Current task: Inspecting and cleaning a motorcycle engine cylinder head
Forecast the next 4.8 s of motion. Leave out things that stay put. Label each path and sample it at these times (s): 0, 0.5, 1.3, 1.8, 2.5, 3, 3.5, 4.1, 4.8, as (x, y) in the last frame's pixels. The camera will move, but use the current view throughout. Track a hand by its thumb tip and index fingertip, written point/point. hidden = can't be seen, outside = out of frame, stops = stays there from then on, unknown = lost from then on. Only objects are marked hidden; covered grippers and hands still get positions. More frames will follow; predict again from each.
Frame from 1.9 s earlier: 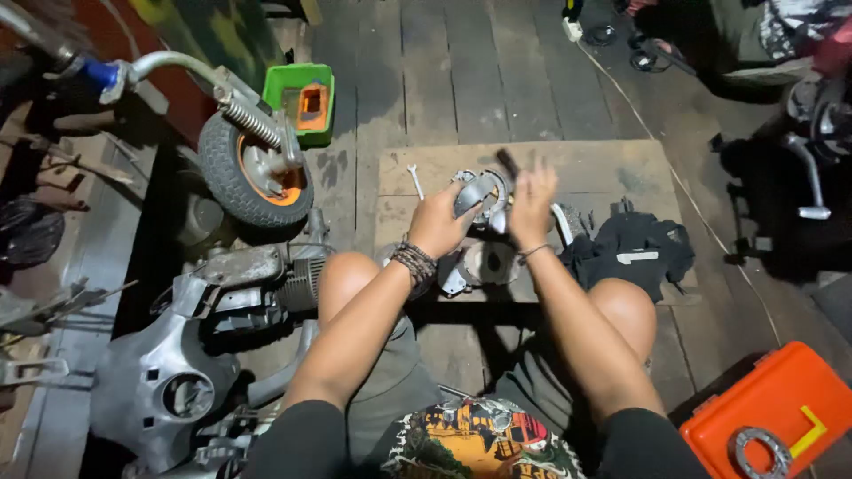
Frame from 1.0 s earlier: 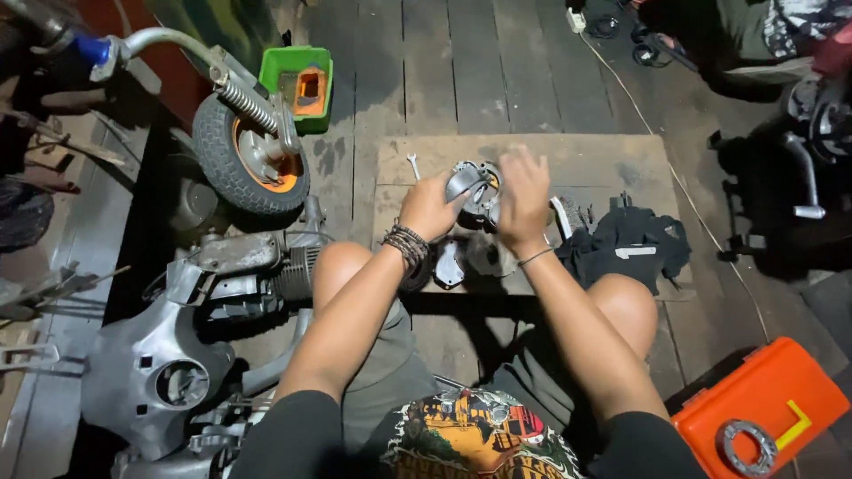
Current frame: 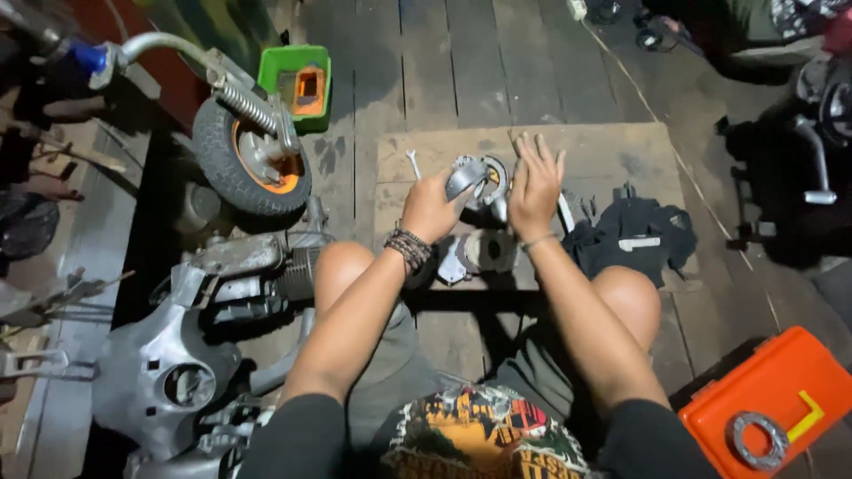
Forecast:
small piece of sandpaper: (513, 144) hidden hidden hidden (507, 149) hidden hidden hidden (481, 155)
right hand: (522, 161)/(518, 138) (477, 194)/(466, 168) (487, 175)/(477, 156) (509, 171)/(506, 145) (517, 169)/(508, 148) (476, 192)/(465, 170) (492, 176)/(483, 157) (509, 173)/(508, 148) (479, 191)/(476, 164)

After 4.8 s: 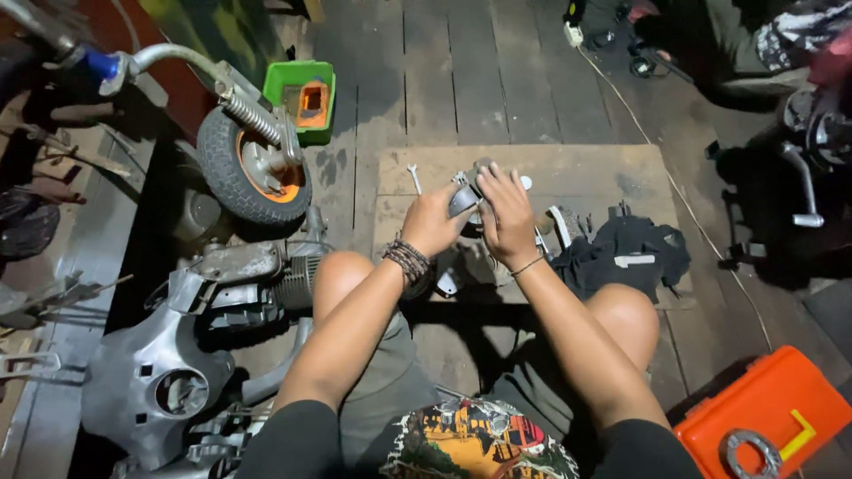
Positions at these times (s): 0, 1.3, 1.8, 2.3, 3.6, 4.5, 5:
small piece of sandpaper: (482, 168) hidden (485, 164) (506, 167) hidden (486, 164) (486, 164)
right hand: (479, 202)/(477, 176) (496, 202)/(488, 176) (493, 192)/(485, 170) (517, 189)/(508, 165) (477, 210)/(471, 183) (488, 200)/(483, 172) (475, 207)/(468, 181)

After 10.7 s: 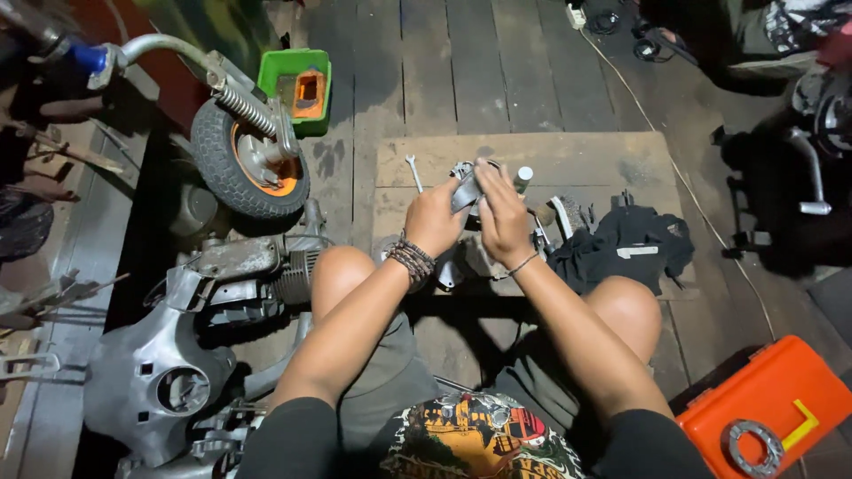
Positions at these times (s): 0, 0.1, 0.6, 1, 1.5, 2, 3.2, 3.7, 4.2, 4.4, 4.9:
right hand: (484, 197)/(474, 169) (472, 204)/(465, 174) (483, 200)/(468, 175) (478, 202)/(461, 177) (495, 198)/(477, 168) (476, 204)/(456, 179) (490, 197)/(472, 170) (468, 206)/(449, 184) (488, 199)/(473, 168) (471, 210)/(454, 185) (487, 196)/(472, 168)

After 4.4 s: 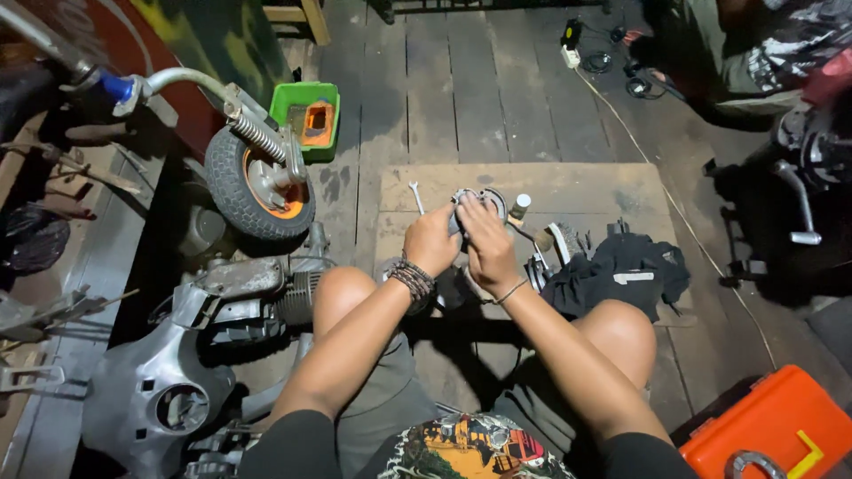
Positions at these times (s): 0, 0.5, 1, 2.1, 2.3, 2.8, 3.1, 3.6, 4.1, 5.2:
right hand: (471, 232)/(456, 207) (487, 219)/(472, 192) (474, 228)/(458, 205) (475, 227)/(461, 203) (483, 224)/(469, 197) (480, 223)/(464, 198) (476, 225)/(461, 202) (485, 219)/(470, 194) (476, 224)/(461, 201) (482, 218)/(469, 195)

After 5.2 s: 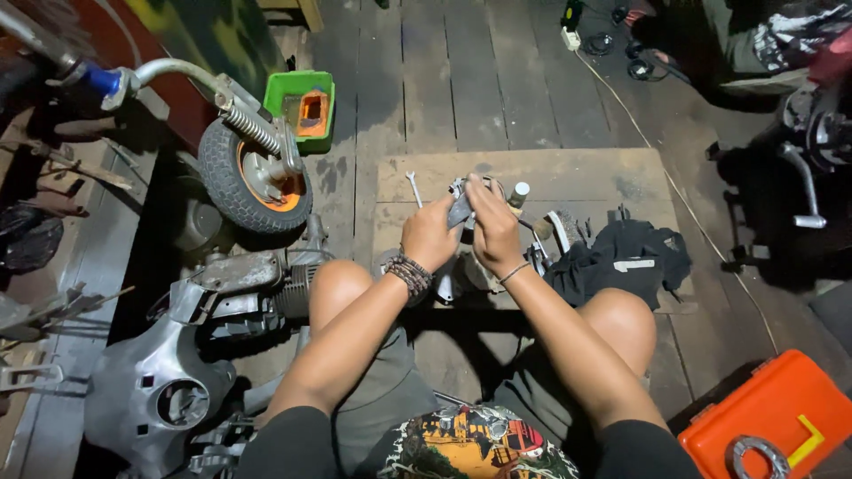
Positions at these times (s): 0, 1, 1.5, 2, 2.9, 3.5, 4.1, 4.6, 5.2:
right hand: (479, 207)/(465, 184) (480, 208)/(466, 183) (474, 212)/(459, 188) (474, 210)/(461, 186) (470, 218)/(455, 192) (470, 220)/(455, 197) (512, 204)/(498, 174) stops

